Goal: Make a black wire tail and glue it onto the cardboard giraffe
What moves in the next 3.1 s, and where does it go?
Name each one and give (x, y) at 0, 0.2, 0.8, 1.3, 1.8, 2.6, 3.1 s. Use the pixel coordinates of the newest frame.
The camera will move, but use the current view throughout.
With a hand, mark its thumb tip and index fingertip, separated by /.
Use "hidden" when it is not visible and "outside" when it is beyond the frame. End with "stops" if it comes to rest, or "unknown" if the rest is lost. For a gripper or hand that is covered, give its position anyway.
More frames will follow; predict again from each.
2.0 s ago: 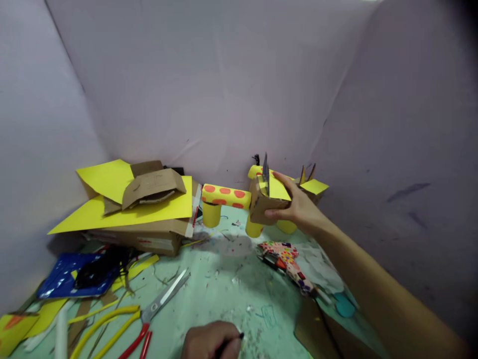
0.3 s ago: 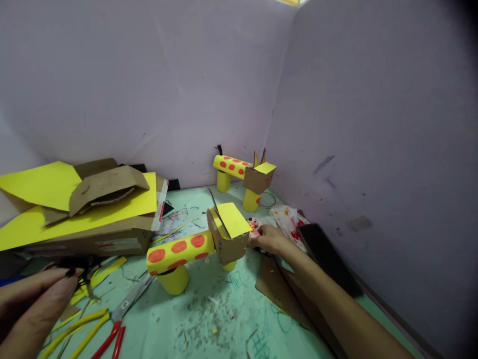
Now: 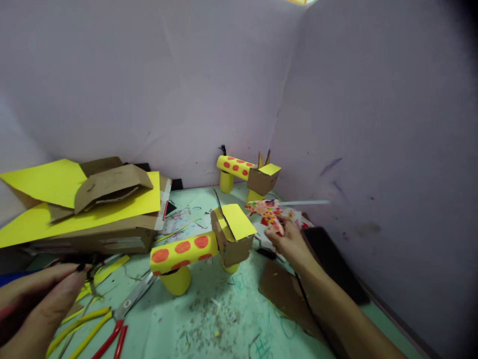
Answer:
black wire tail: hidden hidden (78, 262) (98, 245) (92, 246) (93, 243) (92, 241)
floral hot glue gun: (269, 213) (313, 211) (194, 252) (183, 249) (172, 251) stops
right hand: (267, 228)/(271, 220) (299, 238)/(299, 227) (184, 287)/(187, 261) (176, 275)/(183, 252) (165, 274)/(172, 248) (174, 271)/(169, 248) (172, 269)/(166, 248)

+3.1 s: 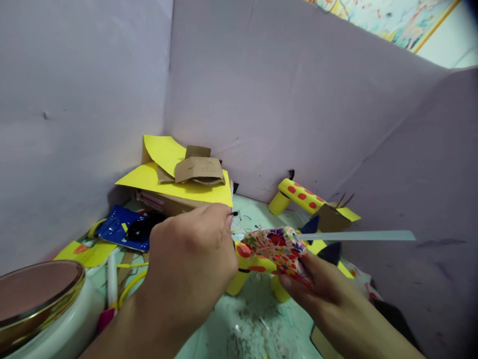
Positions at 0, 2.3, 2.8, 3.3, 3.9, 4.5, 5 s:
black wire tail: (234, 213) hidden hidden (233, 238) (235, 243) stops
floral hot glue gun: (278, 249) (327, 264) (341, 285) stops
right hand: (278, 269)/(263, 245) (323, 256)/(319, 258) (383, 316)/(382, 316) (326, 326)/(333, 330) (299, 310)/(300, 311) (301, 307)/(297, 308) (302, 306)/(295, 301)

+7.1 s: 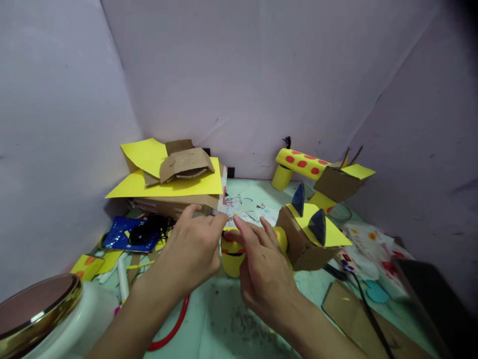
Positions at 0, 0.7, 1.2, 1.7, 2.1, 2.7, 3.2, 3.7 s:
black wire tail: (226, 229) (224, 233) (219, 235) (213, 237) stops
red and yellow handled scissors: (184, 302) (184, 302) (184, 302) (184, 302) (184, 302) (184, 302) (193, 265) (187, 276)
left hand: (212, 235)/(226, 230) (217, 230)/(225, 226) (204, 208)/(204, 207) (210, 293)/(215, 266) (216, 288)/(219, 248) (198, 291)/(211, 269) (187, 283)/(196, 259) (166, 315)/(180, 290)
right hand: (249, 261)/(232, 219) (272, 270)/(260, 248) (274, 278)/(263, 260) (286, 296)/(278, 264) (250, 262)/(246, 223) (253, 275)/(248, 237) (250, 265)/(243, 228) (250, 256)/(240, 227)

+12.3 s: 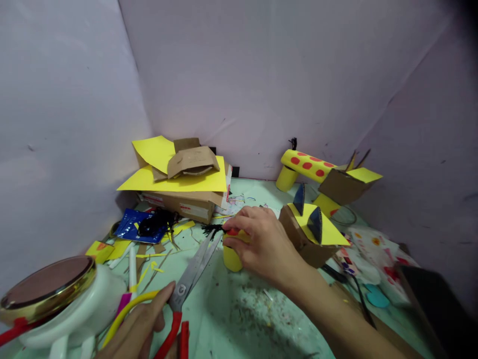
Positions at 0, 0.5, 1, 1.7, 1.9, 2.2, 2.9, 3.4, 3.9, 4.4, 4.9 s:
right hand: (227, 240)/(222, 233) (239, 217)/(233, 223) (254, 222)/(241, 217) (238, 232)/(229, 222) (235, 235)/(231, 220) (233, 230)/(232, 216) (245, 241)/(226, 236) (247, 239)/(228, 237) (246, 237)/(226, 229) (239, 238)/(224, 234) (247, 233)/(235, 229)

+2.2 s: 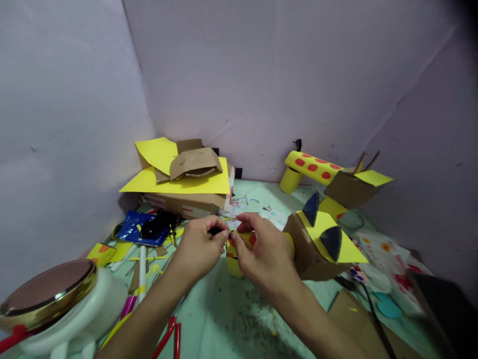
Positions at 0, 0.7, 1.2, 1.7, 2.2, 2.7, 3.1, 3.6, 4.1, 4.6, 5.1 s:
black wire tail: (218, 231) (220, 232) (224, 236) (224, 236) (223, 237) (220, 237) (219, 237) (220, 238) (222, 239) (216, 237) (233, 235)
left hand: (228, 233)/(229, 236) (230, 231)/(229, 236) (221, 213)/(227, 229) (225, 221)/(224, 220) (227, 237)/(225, 240) (225, 238)/(228, 242) (225, 237)/(229, 242) (225, 237)/(230, 240) (224, 225)/(224, 223) (221, 244)/(226, 223) (217, 231)/(222, 217)
right hand: (237, 234)/(236, 220) (250, 246)/(230, 240) (252, 244)/(232, 242) (251, 242)/(230, 234) (244, 243)/(228, 239) (252, 238)/(239, 234) (250, 244)/(231, 240) (250, 239)/(238, 229) (248, 239)/(234, 238) (242, 242)/(232, 209) (234, 233)/(232, 208)

